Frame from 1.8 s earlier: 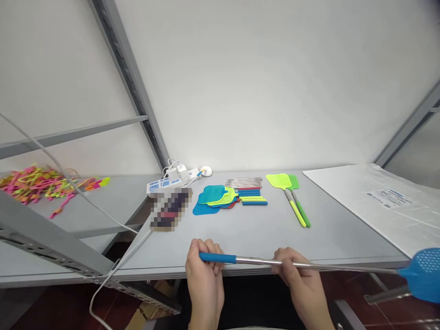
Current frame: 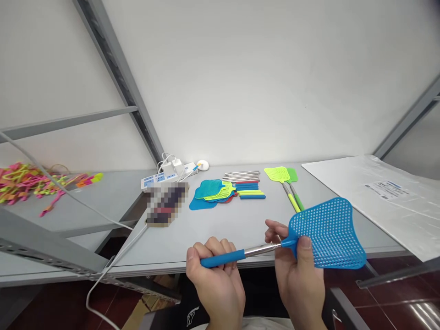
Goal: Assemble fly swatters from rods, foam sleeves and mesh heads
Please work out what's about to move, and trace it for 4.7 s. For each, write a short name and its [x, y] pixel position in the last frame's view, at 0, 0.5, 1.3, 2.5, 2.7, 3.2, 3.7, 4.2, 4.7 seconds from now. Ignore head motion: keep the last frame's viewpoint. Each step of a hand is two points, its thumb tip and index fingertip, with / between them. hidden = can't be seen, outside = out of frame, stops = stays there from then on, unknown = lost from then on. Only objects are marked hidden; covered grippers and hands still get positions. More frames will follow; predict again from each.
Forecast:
blue fly swatter: [275, 247] [334, 197] [303, 188] [299, 188] stops
telescopic metal rod: hidden hidden hidden [240, 172] [237, 173] [245, 153] [271, 136] [281, 205] [263, 212]
blue foam sleeve: [252, 197] [252, 197] [252, 197] [253, 193] [251, 193] [250, 194] [240, 192] [215, 253] [224, 246]
left hand: [193, 240]/[207, 265] [280, 229]/[287, 236] [211, 217]/[212, 219] [242, 202]/[247, 201] [239, 207]/[244, 204] [239, 208]/[241, 206] [244, 189]/[243, 189] [213, 227]/[229, 234] [222, 242]/[239, 252]
right hand: [300, 235]/[279, 230] [299, 219]/[289, 209] [305, 196]/[305, 192] [236, 171]/[237, 170] [239, 171]/[238, 174] [245, 155]/[245, 156] [262, 145]/[258, 143] [288, 193]/[277, 201] [270, 200]/[263, 211]

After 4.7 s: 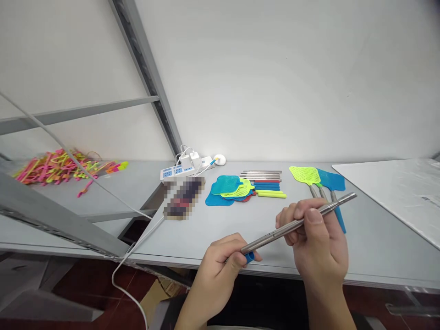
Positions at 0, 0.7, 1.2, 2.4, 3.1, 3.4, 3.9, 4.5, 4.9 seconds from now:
telescopic metal rod: [300, 223] [278, 242] [258, 254] hidden [205, 196] [222, 202] [277, 241] [290, 254] [296, 267]
blue foam sleeve: [249, 258] [244, 265] [208, 255] hidden [195, 220] [204, 230] [251, 253] [264, 264] [263, 272]
blue mesh swatter head: [226, 184] [226, 184] [226, 184] [222, 187] [226, 191] [287, 179] [347, 217] [362, 236] [386, 253]
left hand: [245, 250]/[261, 262] [238, 249]/[250, 254] [168, 227]/[172, 223] unknown
right hand: [310, 209]/[299, 221] [269, 242]/[266, 247] [250, 263]/[252, 255] [211, 198]/[215, 185] [229, 193]/[225, 194] [289, 190]/[291, 191] [368, 239]/[370, 243] [386, 253]/[392, 266] [383, 266]/[379, 280]

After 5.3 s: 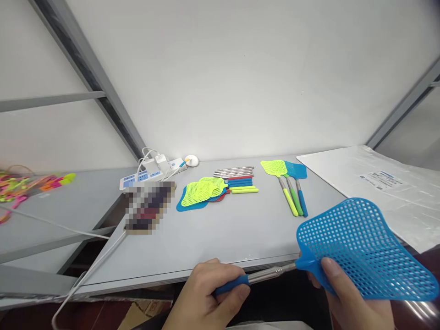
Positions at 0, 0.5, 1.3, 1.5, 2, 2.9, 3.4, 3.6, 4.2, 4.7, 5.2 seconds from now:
telescopic metal rod: [270, 273] [256, 270] [272, 255] [279, 254] [260, 272] [263, 257] [316, 285] [293, 262] [277, 243] [284, 242] [289, 243]
blue foam sleeve: [232, 285] [223, 281] [235, 271] [242, 265] [211, 282] [134, 272] [187, 267] [145, 260] [94, 259] [120, 255] [190, 257]
blue mesh swatter head: [361, 252] [334, 248] [335, 232] [356, 234] [334, 263] [409, 257] outside outside outside outside [425, 231]
left hand: [248, 283]/[247, 295] [239, 281]/[240, 282] [242, 259]/[244, 244] [230, 247]/[240, 240] [262, 268]/[271, 269] [180, 249]/[196, 255] [225, 253]/[238, 267] [188, 244]/[197, 253] [145, 238]/[152, 248] [159, 237]/[172, 242] [220, 239]/[237, 248]
right hand: [318, 261]/[328, 263] [296, 256]/[298, 268] [300, 240]/[296, 263] [314, 241]/[302, 261] [281, 262]/[277, 284] [338, 232]/[350, 264] [276, 266]/[282, 295] [305, 244]/[312, 274] [339, 221]/[349, 250] [347, 222]/[326, 218] [270, 231]/[243, 227]

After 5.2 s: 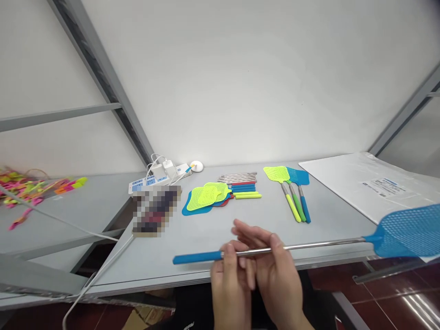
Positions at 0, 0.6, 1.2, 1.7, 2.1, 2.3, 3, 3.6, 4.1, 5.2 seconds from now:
telescopic metal rod: [292, 247] [256, 237] [242, 246] [281, 221] [328, 184] [318, 185] [288, 185] hidden hidden hidden
blue foam sleeve: [198, 258] [173, 257] [201, 271] [269, 248] [334, 200] [322, 195] [296, 194] [289, 194] [283, 193] [283, 193]
blue mesh swatter head: [411, 232] [350, 212] [289, 218] [310, 177] [324, 159] [314, 168] [279, 173] stops
telescopic metal rod: hidden hidden hidden hidden hidden hidden hidden [230, 176] [236, 175] [265, 171]
left hand: [225, 242]/[242, 251] [204, 241]/[217, 240] [228, 246]/[237, 237] [254, 245]/[262, 243] [231, 235]/[231, 231] [204, 227]/[204, 222] [202, 228]/[205, 225] [242, 219]/[241, 212] [239, 208]/[244, 207] [245, 205]/[242, 206]
right hand: [273, 235]/[247, 231] [348, 220]/[321, 206] [279, 227]/[265, 222] [267, 239]/[255, 227] [326, 199]/[329, 188] [316, 195]/[317, 187] [295, 195]/[294, 190] [234, 176]/[235, 173] [234, 175]/[235, 178] [267, 169]/[267, 169]

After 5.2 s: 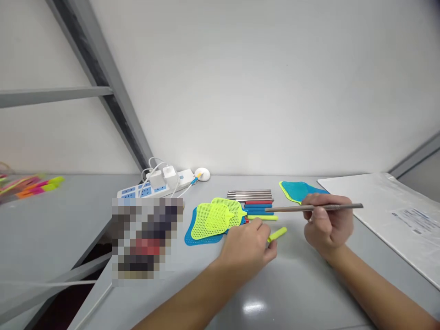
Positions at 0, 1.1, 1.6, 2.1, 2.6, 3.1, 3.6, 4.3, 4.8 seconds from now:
telescopic metal rod: [313, 208] [311, 207] [301, 218] [275, 228] [280, 229] [275, 223] [229, 206] [230, 177] [268, 208]
yellow-green foam sleeve: [275, 236] [270, 232] [263, 231] [235, 224] [248, 230] [252, 226] [215, 212] [208, 197] [259, 234]
yellow-green mesh swatter head: [224, 213] [224, 213] [224, 213] [224, 213] [224, 213] [224, 213] [218, 215] [217, 191] [294, 196]
left hand: [270, 240]/[265, 239] [277, 233]/[277, 232] [255, 207]/[262, 210] [197, 182]/[215, 190] [223, 192]/[240, 207] [266, 233]/[250, 233] [227, 246]/[222, 215] [222, 202]/[215, 208] [269, 223]/[272, 238]
right hand: [316, 205]/[313, 203] [324, 195]/[320, 199] [297, 215]/[300, 220] [277, 234]/[273, 230] [272, 233]/[269, 232] [274, 225]/[271, 213] [263, 245]/[258, 246] [265, 243]/[258, 247] [303, 195]/[292, 192]

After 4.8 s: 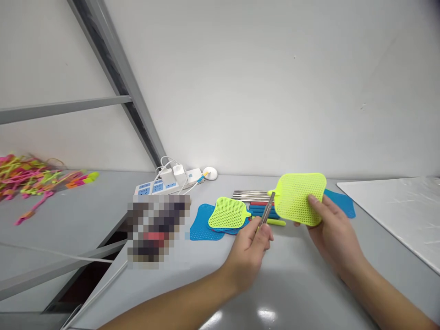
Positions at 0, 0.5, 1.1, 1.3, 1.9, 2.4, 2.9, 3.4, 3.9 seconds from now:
telescopic metal rod: [267, 209] [280, 216] [284, 221] [284, 222] [283, 228] [280, 228] [270, 219] [279, 233] [275, 229]
yellow-green foam sleeve: [256, 235] hidden hidden hidden hidden hidden hidden [233, 257] hidden
yellow-green mesh swatter head: [300, 198] [320, 193] [325, 194] [325, 194] [318, 200] [315, 206] [307, 202] [319, 206] [308, 206]
left hand: [266, 224]/[271, 240] [272, 227]/[272, 245] [275, 231]/[272, 251] [275, 232]/[272, 252] [273, 233]/[279, 259] [274, 235]/[274, 252] [262, 226]/[256, 239] [271, 234]/[265, 257] [268, 230]/[264, 252]
right hand: [308, 197]/[297, 193] [325, 188]/[319, 182] [327, 189]/[318, 179] [327, 189]/[319, 179] [317, 198]/[307, 188] [314, 199]/[304, 189] [310, 198]/[299, 187] [321, 208]/[310, 199] [310, 210]/[298, 199]

